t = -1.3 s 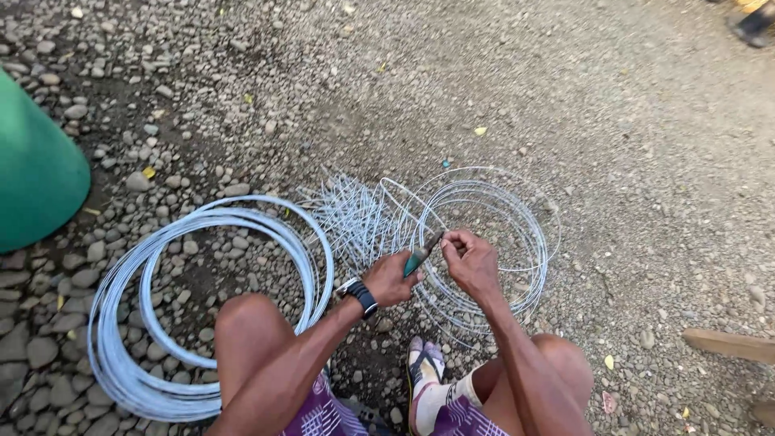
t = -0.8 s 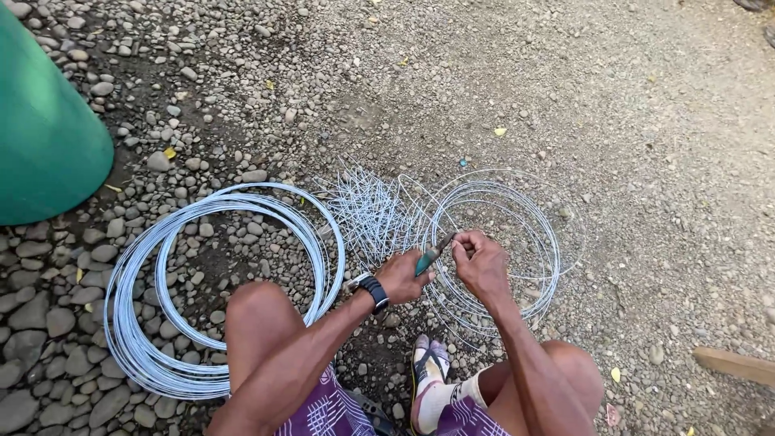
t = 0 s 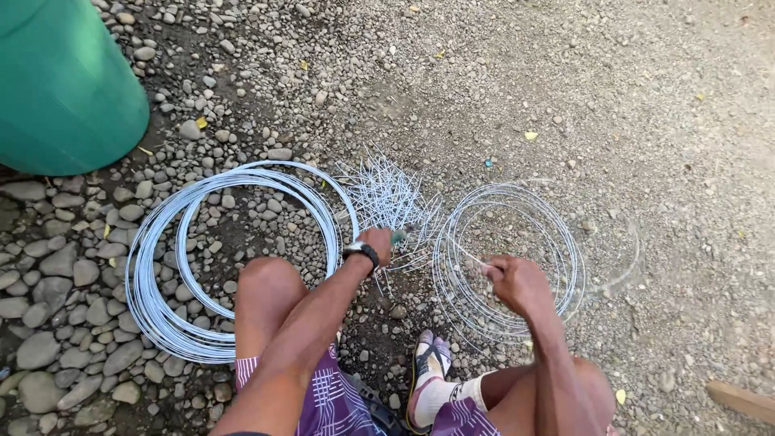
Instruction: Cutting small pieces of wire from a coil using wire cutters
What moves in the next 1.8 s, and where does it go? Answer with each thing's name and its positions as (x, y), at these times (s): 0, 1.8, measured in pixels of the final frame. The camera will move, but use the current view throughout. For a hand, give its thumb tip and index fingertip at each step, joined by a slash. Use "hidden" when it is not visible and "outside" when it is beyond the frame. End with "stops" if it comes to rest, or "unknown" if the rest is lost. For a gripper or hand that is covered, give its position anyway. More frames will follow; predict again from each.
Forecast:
green-handled wire cutters: (396, 237) (429, 211)
thin coil of silver wire: (509, 260) (490, 261)
left hand: (387, 257)/(383, 245) (443, 233)/(447, 215)
right hand: (488, 273)/(481, 275) (698, 261)/(684, 243)

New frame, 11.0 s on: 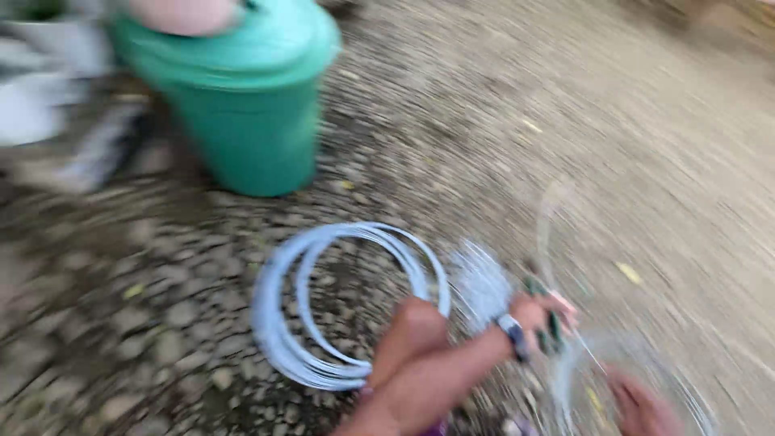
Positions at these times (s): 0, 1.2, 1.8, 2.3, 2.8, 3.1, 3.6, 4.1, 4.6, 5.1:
green-handled wire cutters: (545, 312) (621, 431) outside outside outside outside outside outside outside (549, 424)
thin coil of silver wire: (630, 394) outside outside outside outside outside outside outside outside outside
left hand: (567, 305)/(567, 309) (650, 426)/(658, 434) outside outside outside outside outside outside outside (530, 429)/(528, 417)
right hand: (616, 388)/(607, 373) outside outside outside outside outside outside outside outside outside

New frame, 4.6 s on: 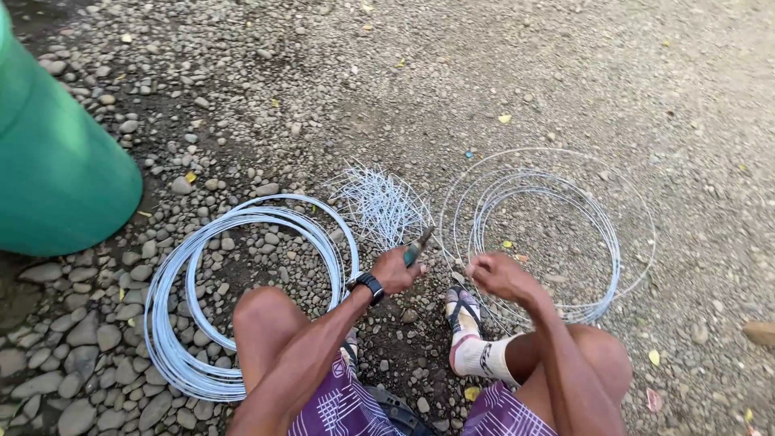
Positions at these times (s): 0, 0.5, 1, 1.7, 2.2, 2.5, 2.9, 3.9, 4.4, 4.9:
green-handled wire cutters: (417, 248) (385, 250) (419, 241) (403, 238) (445, 268) (401, 247) (447, 263) (426, 259) (415, 249) (413, 233)
thin coil of silver wire: (544, 246) (535, 245) (542, 248) (535, 247) (554, 236) (540, 243) (545, 244) (542, 246) (519, 242) (533, 247)
left hand: (423, 268)/(412, 266) (379, 267)/(373, 261) (436, 246)/(434, 246) (418, 235)/(419, 242) (453, 286)/(444, 297) (416, 251)/(415, 259) (444, 285)/(436, 282) (427, 282)/(415, 279) (411, 269)/(403, 265) (409, 253)/(405, 252)
right hand: (469, 270)/(469, 280) (489, 289)/(483, 294) (475, 266)/(468, 266) (480, 281)/(482, 290) (497, 268)/(524, 233) (511, 251)/(506, 247) (481, 249)/(479, 246) (503, 290)/(498, 294) (502, 285)/(497, 291) (513, 270)/(504, 266)

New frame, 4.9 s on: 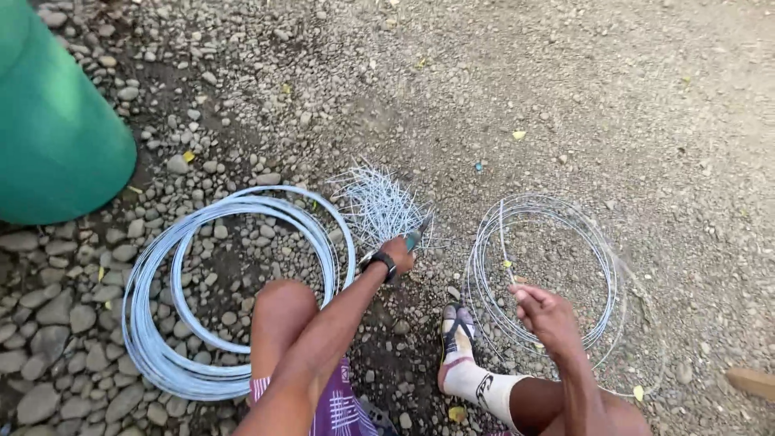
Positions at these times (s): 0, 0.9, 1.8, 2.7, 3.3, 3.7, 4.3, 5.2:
green-handled wire cutters: (414, 237) (426, 242) (423, 234) (456, 276) (406, 259) (411, 241) (432, 249) (438, 256)
thin coil of silver wire: (542, 275) (554, 272) (571, 270) (567, 268) (545, 272) (548, 276) (554, 276) (558, 275)
left hand: (407, 257)/(404, 255) (442, 243)/(441, 248) (440, 234)/(437, 241) (457, 294)/(443, 293) (398, 274)/(388, 267) (413, 260)/(410, 254) (446, 251)/(449, 258) (449, 273)/(441, 282)
right hand: (519, 295)/(509, 289) (480, 306)/(478, 318) (534, 285)/(535, 281) (483, 270)/(481, 271) (489, 315)/(482, 313) (508, 290)/(505, 289) (462, 279)/(459, 278) (510, 289)/(526, 283)

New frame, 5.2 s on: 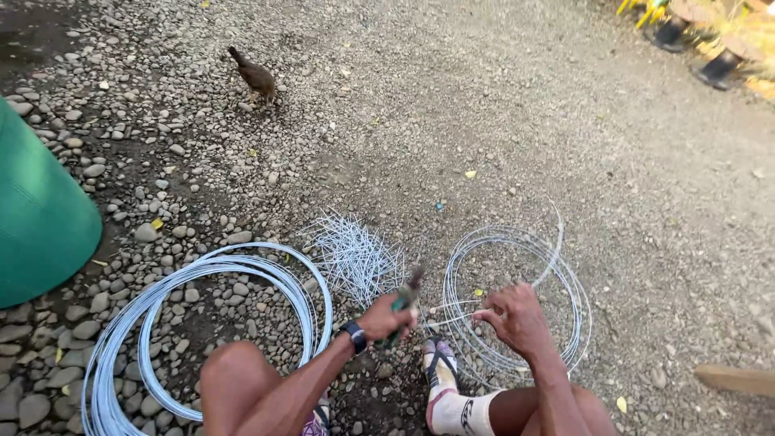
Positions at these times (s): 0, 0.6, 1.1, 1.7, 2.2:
green-handled wire cutters: (406, 298) (424, 308) (424, 313) (416, 321) (386, 294)
thin coil of silver wire: (513, 298) (523, 303) (523, 300) (511, 303) (497, 292)
left hand: (417, 312)/(412, 322) (421, 328)/(417, 329) (417, 335)/(415, 330) (414, 340)/(409, 341) (387, 318)/(387, 304)
right hand: (474, 318)/(488, 310) (460, 298)/(458, 290) (450, 305)/(447, 304) (439, 306)/(437, 308) (448, 320)/(445, 325)

